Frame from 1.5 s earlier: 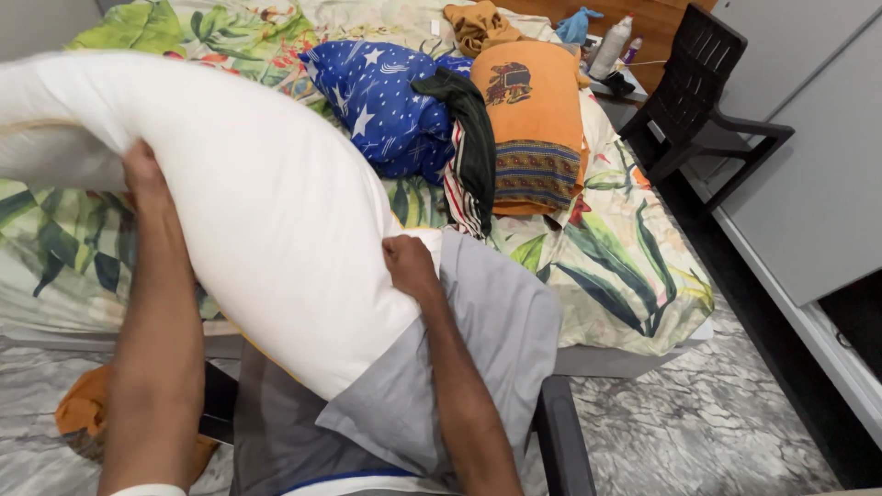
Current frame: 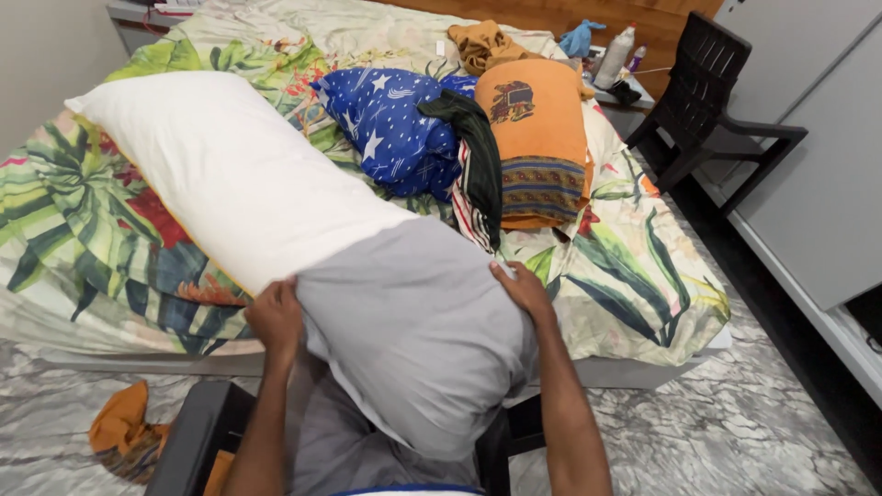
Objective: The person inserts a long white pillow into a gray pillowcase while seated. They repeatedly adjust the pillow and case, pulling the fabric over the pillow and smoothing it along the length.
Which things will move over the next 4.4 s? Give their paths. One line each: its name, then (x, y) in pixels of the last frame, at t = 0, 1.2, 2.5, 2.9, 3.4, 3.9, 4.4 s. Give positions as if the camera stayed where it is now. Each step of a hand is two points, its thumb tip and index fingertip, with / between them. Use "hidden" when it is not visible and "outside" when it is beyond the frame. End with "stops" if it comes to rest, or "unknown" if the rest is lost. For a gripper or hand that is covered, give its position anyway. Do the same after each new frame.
left hand: (290, 281)/(290, 291) (339, 242)/(334, 246) (371, 242)/(367, 243) (373, 357)/(350, 339) (373, 345)/(352, 326) (401, 357)/(385, 339) (439, 329)/(423, 323)
right hand: (492, 266)/(509, 263) (466, 258)/(490, 255) (393, 273)/(404, 261) (401, 258)/(407, 259) (387, 309)/(394, 296) (446, 318)/(447, 315) (445, 293)/(451, 292)

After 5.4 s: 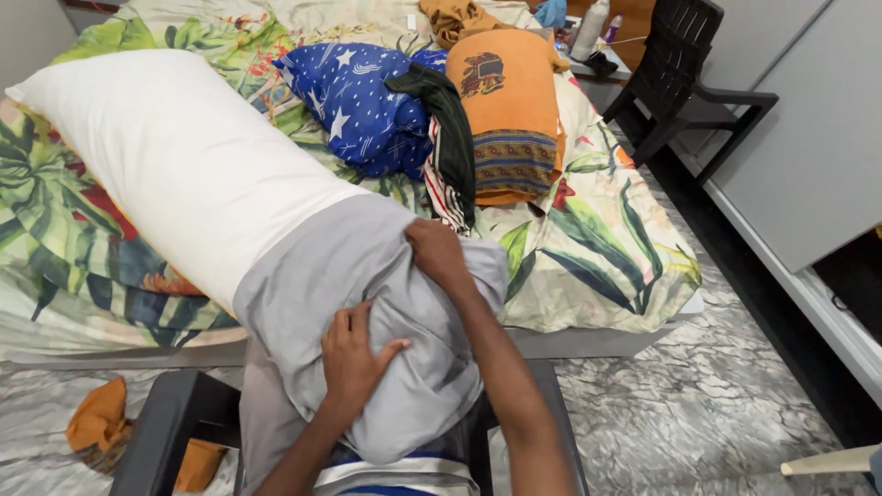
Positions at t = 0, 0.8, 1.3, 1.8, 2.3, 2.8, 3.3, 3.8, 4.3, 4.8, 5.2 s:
long white pillow: (237, 196) (229, 200) (227, 200) (223, 199) (225, 197) (230, 193) (231, 195) (237, 200) (253, 232) (261, 233) (250, 223)
gray pillowcase: (375, 317) (382, 305) (372, 315) (376, 317) (378, 315) (386, 319) (379, 318) (419, 305) (471, 304) (485, 303) (467, 289)
left hand: (403, 342)/(366, 309) (345, 261)/(334, 279) (358, 348)/(343, 352) (319, 326)/(310, 339) (302, 318)/(291, 325) (244, 242)/(220, 243) (190, 227)/(185, 257) (227, 254)/(227, 248) (289, 310)/(299, 330) (407, 335)/(387, 335) (338, 299)/(331, 317)
right hand: (412, 239)/(411, 238) (472, 278)/(479, 270) (428, 217)/(428, 215) (403, 319)/(405, 294) (338, 315)/(344, 281) (404, 287)/(431, 246) (489, 314)/(506, 261) (515, 195)/(515, 194) (478, 204)/(497, 172) (430, 236)/(440, 233) (387, 202)/(389, 207)

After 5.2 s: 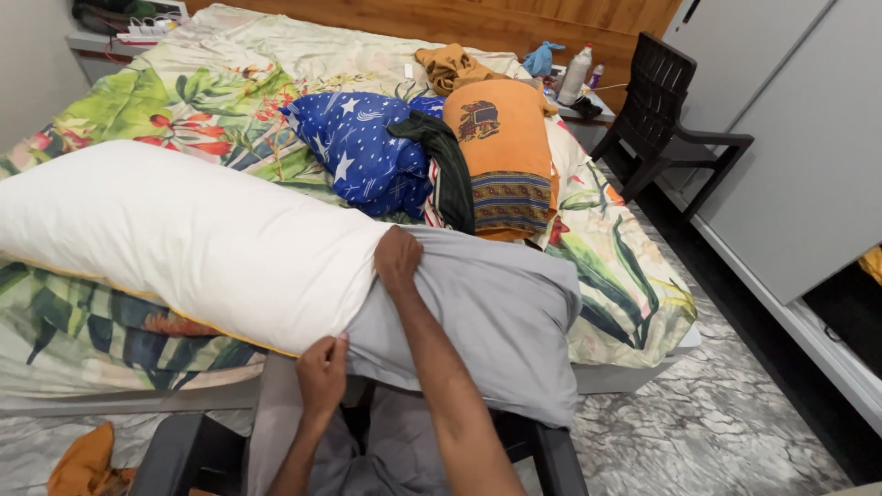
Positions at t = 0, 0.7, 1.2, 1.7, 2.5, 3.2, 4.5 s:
long white pillow: (255, 265) (262, 265) (258, 263) (259, 247) (236, 240) (302, 180) (355, 232)
gray pillowcase: (469, 324) (474, 335) (472, 326) (486, 317) (462, 346) (438, 383) (398, 350)
left hand: (341, 337)/(334, 356) (338, 351)/(310, 313) (323, 355)/(292, 306) (314, 308)/(307, 302) (248, 267)/(250, 278) (131, 16)/(108, 21) (227, 282)/(243, 288)
right hand: (387, 240)/(389, 245) (397, 408)/(398, 358) (405, 363)/(381, 331) (413, 317)/(410, 307) (343, 270)/(352, 254) (455, 212)/(436, 207) (492, 265)/(512, 267)

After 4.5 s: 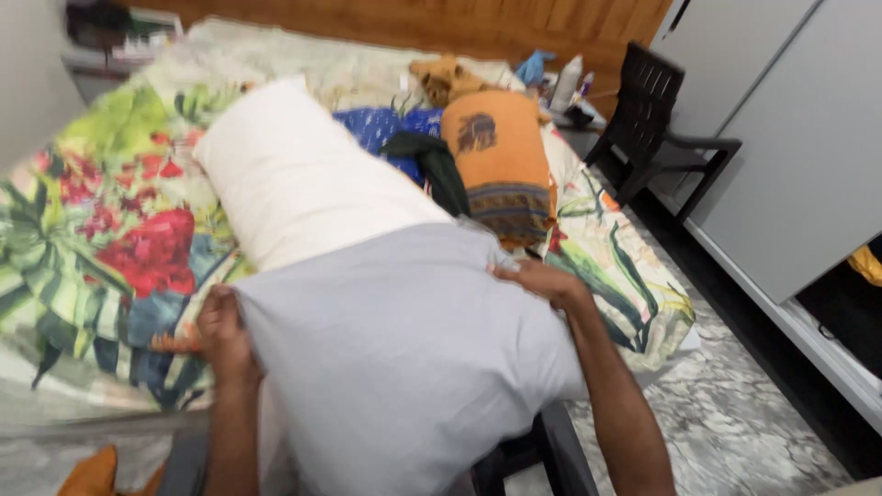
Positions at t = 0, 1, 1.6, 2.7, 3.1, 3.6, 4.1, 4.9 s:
long white pillow: (356, 241) (332, 254) (339, 263) (326, 250) (324, 247) (323, 252) (329, 248) (320, 238)
gray pillowcase: (400, 358) (378, 388) (394, 406) (378, 379) (377, 374) (384, 383) (384, 384) (373, 371)
left hand: (229, 293)/(245, 299) (248, 330)/(246, 331) (318, 322)/(314, 324) (261, 337)/(258, 343) (251, 333)/(247, 339) (383, 347)/(370, 345) (377, 344)/(368, 354) (356, 326)/(336, 319)
right hand: (491, 272)/(511, 273) (441, 259)/(442, 257) (424, 303)/(428, 296) (443, 266)/(441, 267) (438, 273)/(445, 270) (440, 338)/(446, 331) (425, 347)/(429, 338) (396, 269)/(406, 270)

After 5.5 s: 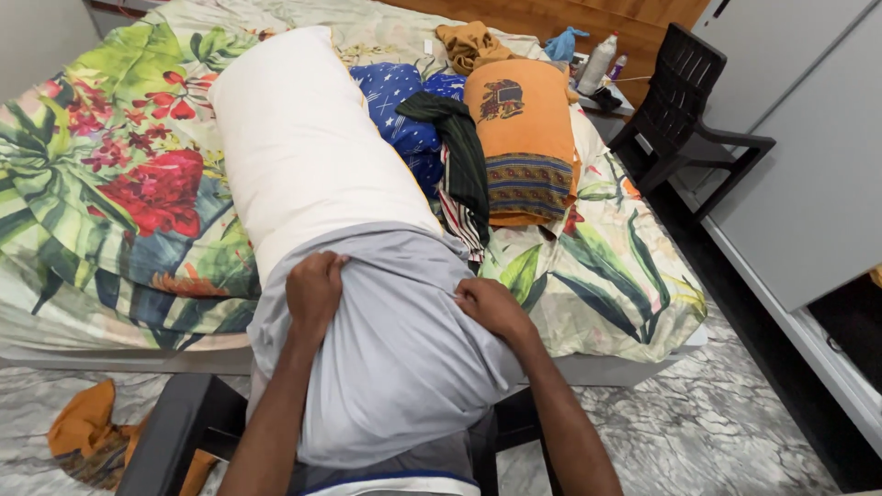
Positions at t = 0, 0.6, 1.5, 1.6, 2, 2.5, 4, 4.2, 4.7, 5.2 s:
long white pillow: (338, 209) (339, 211) (338, 217) (339, 216) (346, 220) (346, 219) (350, 218) (347, 220) (345, 216) (296, 229)
gray pillowcase: (383, 344) (379, 350) (383, 354) (383, 353) (388, 351) (390, 354) (394, 350) (394, 351) (389, 347) (439, 317)
left hand: (342, 258)/(336, 263) (300, 329)/(294, 344) (336, 352)/(323, 363) (328, 348)/(317, 364) (333, 310)/(321, 329) (352, 350)/(328, 346) (270, 281)/(234, 274) (275, 224)/(230, 236) (273, 240)/(266, 257) (265, 291)/(278, 291)
right hand: (454, 302)/(459, 297) (440, 268)/(449, 262) (358, 294)/(372, 290) (355, 294)/(369, 289) (452, 346)/(456, 309) (447, 282)/(445, 280) (439, 296)/(454, 261) (435, 308)/(461, 260) (477, 347)/(479, 310) (514, 215)/(512, 214)

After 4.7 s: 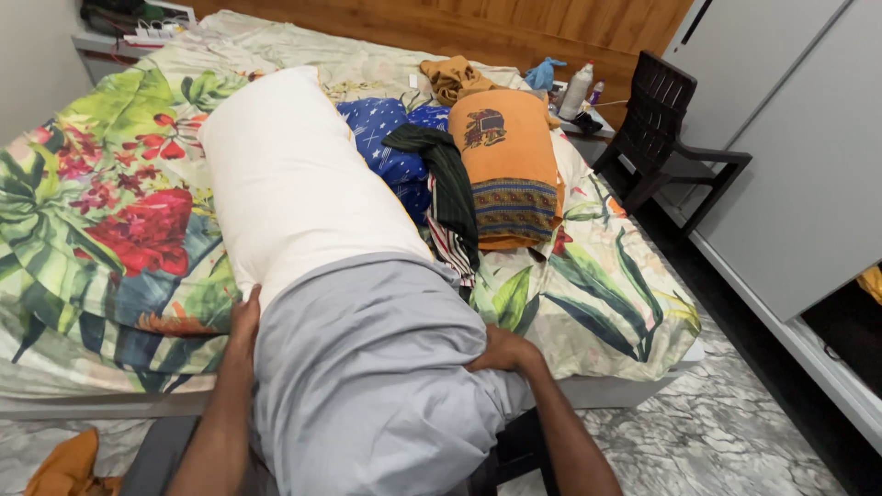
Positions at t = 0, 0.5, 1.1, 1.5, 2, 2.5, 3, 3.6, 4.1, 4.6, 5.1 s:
long white pillow: (331, 245) (280, 261) (292, 293) (279, 277) (286, 296) (277, 272) (271, 276) (277, 274) (284, 284) (283, 282) (281, 276)
gray pillowcase: (379, 375) (429, 342) (533, 328) (522, 326) (529, 336) (525, 311) (510, 317) (511, 319) (511, 333) (511, 329) (505, 324)
left hand: (259, 272)/(253, 289) (249, 325)/(264, 324) (416, 397)/(404, 415) (374, 316)/(355, 292) (374, 339)/(356, 311) (410, 366)/(417, 334) (406, 347)/(406, 335) (406, 372)/(402, 359) (408, 383)/(402, 367) stops
right hand: (468, 370)/(469, 332) (498, 236)/(496, 235) (506, 259)/(509, 242) (482, 256)/(482, 261) (449, 270)/(452, 270) (466, 342)/(477, 354) (428, 348)/(450, 354) (442, 311)/(454, 311) (461, 236)/(460, 240) (464, 272)/(469, 267) (427, 268)/(433, 271)

